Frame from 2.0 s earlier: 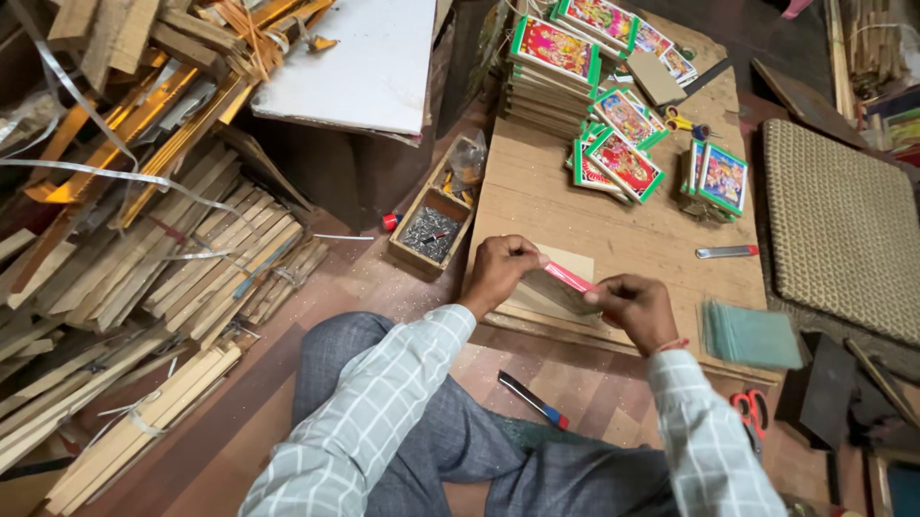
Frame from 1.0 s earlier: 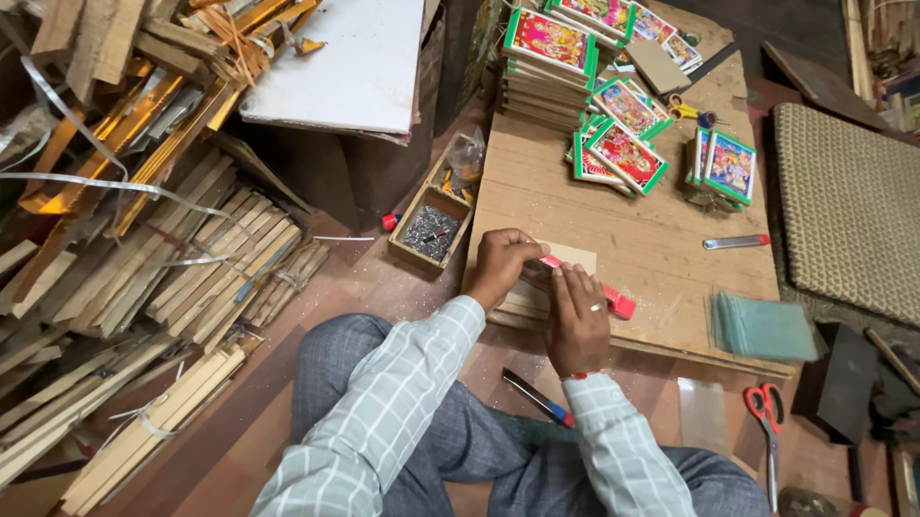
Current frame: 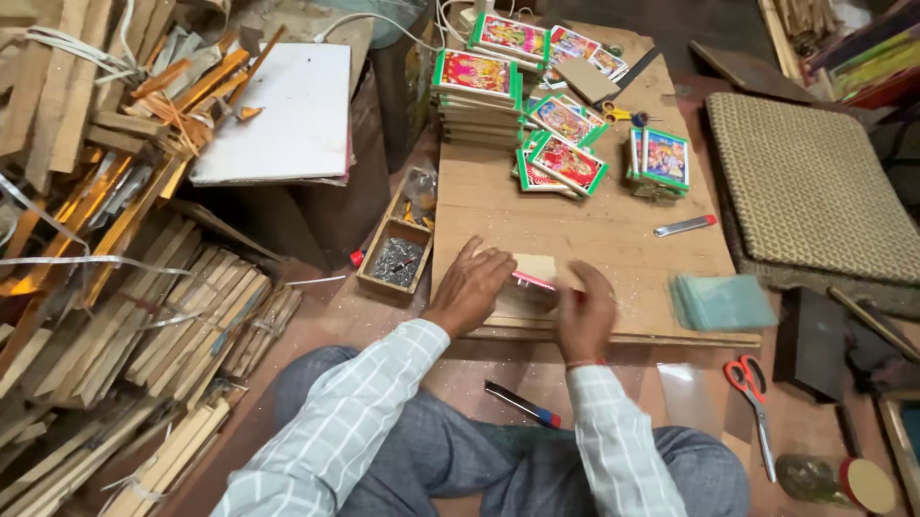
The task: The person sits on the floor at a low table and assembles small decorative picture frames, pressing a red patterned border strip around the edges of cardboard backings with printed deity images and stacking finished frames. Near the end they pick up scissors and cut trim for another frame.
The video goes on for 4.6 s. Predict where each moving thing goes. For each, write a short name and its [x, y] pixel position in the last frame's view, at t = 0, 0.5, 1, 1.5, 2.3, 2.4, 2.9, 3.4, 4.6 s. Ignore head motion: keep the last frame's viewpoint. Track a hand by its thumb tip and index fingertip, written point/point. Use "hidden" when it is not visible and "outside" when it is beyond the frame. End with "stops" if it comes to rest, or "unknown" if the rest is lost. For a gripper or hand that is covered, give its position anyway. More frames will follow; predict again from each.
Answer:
small deity picture frame: [532, 293] [506, 287] [518, 288] [510, 290] [517, 311] stops
red tape roll: [576, 303] [564, 304] [578, 301] [561, 327] [534, 367] [532, 368] [526, 367] [526, 366] hidden
left hand: [494, 279]/[514, 265] [551, 302]/[556, 295] [535, 290]/[537, 285] [480, 270]/[484, 263] [517, 366]/[515, 369] [518, 355]/[517, 357] [512, 358]/[503, 354] [529, 390]/[527, 374] [487, 350]/[481, 347]
right hand: [563, 282]/[575, 266] [576, 297]/[572, 297] [563, 291]/[585, 282] [547, 294]/[548, 284] [547, 327]/[534, 329] [546, 330]/[533, 332] [542, 330]/[529, 330] [535, 327]/[523, 330] [541, 358]/[545, 353]

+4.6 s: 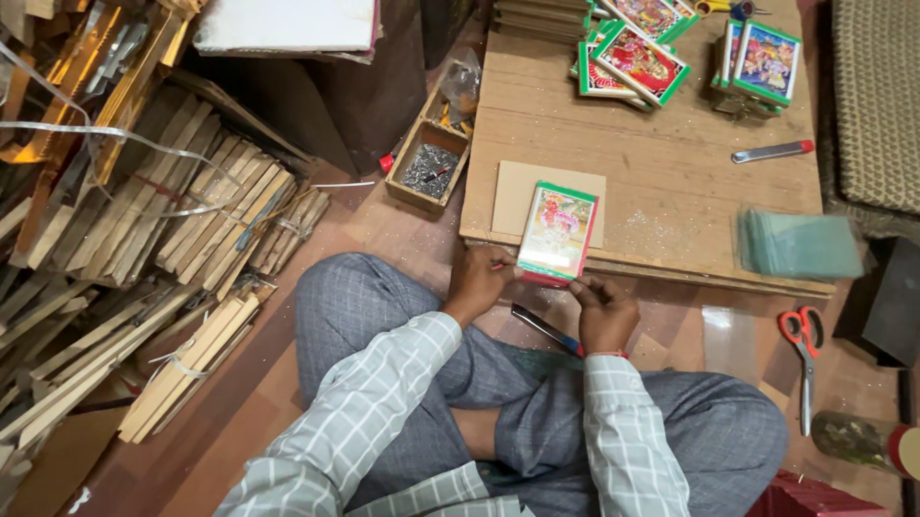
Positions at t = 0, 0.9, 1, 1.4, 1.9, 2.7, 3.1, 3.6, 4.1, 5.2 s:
small deity picture frame: [556, 231] [554, 232] [554, 233] [554, 232] [556, 233] [576, 205] [579, 209] [583, 210] [584, 206] [566, 197]
left hand: [520, 271]/[513, 267] [516, 267]/[509, 270] [517, 268]/[508, 272] [519, 271]/[517, 273] [522, 276]/[523, 282] [565, 222]/[556, 177] [586, 203]/[578, 192] [588, 194]/[581, 191] [586, 184]/[578, 182] [564, 166]/[564, 169]
right hand: [576, 285]/[581, 280] [572, 285]/[580, 277] [577, 286]/[581, 274] [567, 275]/[584, 264] [584, 270]/[597, 260] [605, 241]/[609, 231] [605, 218]/[606, 206] [611, 210]/[610, 199] [605, 185]/[604, 192] [578, 199]/[574, 177]

